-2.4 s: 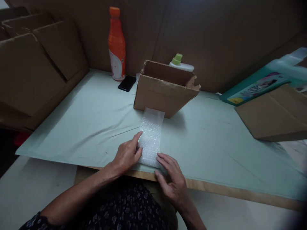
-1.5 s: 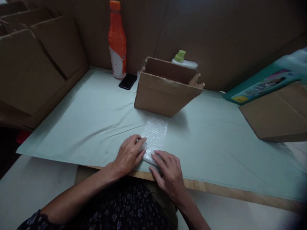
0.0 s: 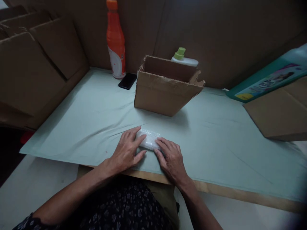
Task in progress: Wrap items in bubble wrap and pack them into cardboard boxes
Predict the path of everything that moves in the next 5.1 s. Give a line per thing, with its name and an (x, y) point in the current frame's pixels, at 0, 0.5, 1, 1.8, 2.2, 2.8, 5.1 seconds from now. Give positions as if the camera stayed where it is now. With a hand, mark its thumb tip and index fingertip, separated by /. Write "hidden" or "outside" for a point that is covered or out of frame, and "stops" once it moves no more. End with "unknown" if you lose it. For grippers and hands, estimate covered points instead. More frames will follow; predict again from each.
rolled bubble wrap strip: (150, 140) (154, 138) (162, 147) (167, 153) (187, 152) hidden (146, 128)
cardboard box with red packets: (166, 88) (166, 88) (166, 88) (166, 88) (169, 92) (162, 119) (146, 122)
left hand: (142, 149)/(145, 136) (141, 141)/(147, 136) (152, 158)/(157, 149) (158, 107)/(162, 93) (151, 92)/(151, 96) (135, 133)/(145, 132) (125, 138)/(127, 137)
right hand: (156, 149)/(153, 141) (164, 146)/(163, 137) (158, 150)/(164, 135) (173, 150)/(172, 150) (196, 150)/(194, 147) unknown

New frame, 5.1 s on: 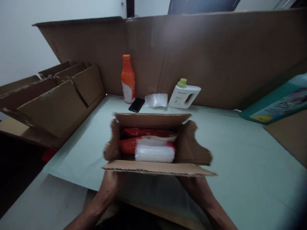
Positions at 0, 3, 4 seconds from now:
cardboard box with red packets: (154, 147) (106, 93) (106, 93)
cardboard box with white and purple packs: (290, 134) (290, 134) outside
left hand: (134, 163)/(135, 161) (118, 125)/(113, 114) (137, 144)/(135, 136)
right hand: (176, 164)/(176, 153) (143, 172)/(142, 161) outside/(300, 153)

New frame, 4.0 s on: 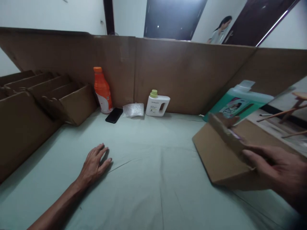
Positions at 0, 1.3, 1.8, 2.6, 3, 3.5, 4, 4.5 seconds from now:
cardboard box with white and purple packs: (230, 153) (140, 139) (141, 139) (133, 136) (136, 135) (141, 130) (141, 130) (140, 127)
folded bubble wrap sheet: (134, 110) (134, 110) (139, 108) (151, 178) (149, 177) (150, 176) (135, 179) (136, 177)
left hand: (109, 158)/(108, 148) (115, 154)/(115, 146) (115, 153)/(116, 146) (108, 156)/(106, 140) (113, 154)/(113, 140) (116, 144)/(112, 133) (97, 145)/(94, 133) (119, 140)/(118, 128)
right hand: (238, 154)/(232, 149) (159, 129)/(158, 130) (147, 109)/(149, 114) (177, 200)/(172, 191) (154, 159)/(157, 147) (158, 166)/(158, 162) (158, 177)/(156, 166) (150, 146)/(152, 141)

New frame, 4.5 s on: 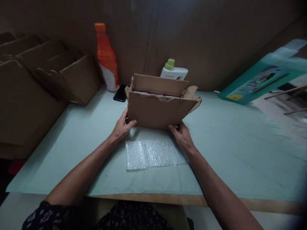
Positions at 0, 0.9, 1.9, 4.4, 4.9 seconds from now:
folded bubble wrap sheet: (154, 154) (166, 152) (147, 156) (150, 147) (148, 151)
left hand: (136, 121)/(132, 108) (125, 152)/(125, 137) (139, 156)/(135, 140) unknown
right hand: (169, 125)/(169, 120) (199, 151)/(202, 147) (163, 161)/(158, 153) unknown

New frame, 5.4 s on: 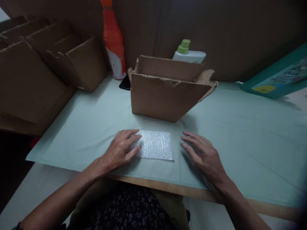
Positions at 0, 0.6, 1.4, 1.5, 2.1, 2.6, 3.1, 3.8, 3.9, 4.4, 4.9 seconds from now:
cardboard box with white and purple packs: (166, 91) (161, 94) (162, 96) (162, 96) (162, 96) (162, 96) (162, 96) (162, 96) (162, 96) (165, 95) (140, 104)
folded bubble wrap sheet: (153, 145) (151, 144) (156, 151) (156, 151) (151, 155) (172, 70) (164, 84) (165, 76) stops
left hand: (139, 146)/(142, 137) (136, 117)/(134, 103) (140, 144)/(141, 142) (138, 143)/(140, 143) (129, 147)/(138, 151) (141, 58)/(148, 63) (142, 80)/(148, 86) (144, 65)/(149, 66) (134, 59)/(138, 52) (147, 104)/(134, 84) (118, 123)/(97, 104)
right hand: (185, 144)/(181, 139) (175, 117)/(175, 111) (175, 142)/(178, 142) (176, 143)/(179, 138) (173, 155)/(166, 153) (203, 67)/(196, 66) (186, 89)/(184, 94) (216, 62)/(204, 69) (235, 69)/(223, 75) (180, 107)/(189, 94) (155, 113)/(161, 99)

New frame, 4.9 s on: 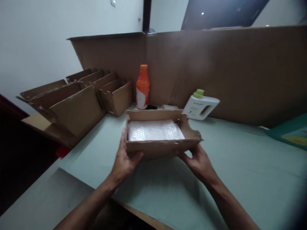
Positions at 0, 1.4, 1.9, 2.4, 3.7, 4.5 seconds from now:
cardboard box with white and purple packs: (158, 136) (92, 116) (100, 115) stops
folded bubble wrap sheet: (154, 131) (154, 131) (92, 107) (94, 104) (148, 116) (148, 116)
left hand: (140, 150)/(125, 130) (97, 141)/(88, 134) (87, 107)/(90, 107) (91, 107)/(91, 108) unknown
right hand: (173, 148)/(177, 135) (109, 140)/(107, 132) (122, 162)/(120, 154) (122, 161)/(121, 155) (125, 160)/(122, 156) (124, 158)/(123, 157)

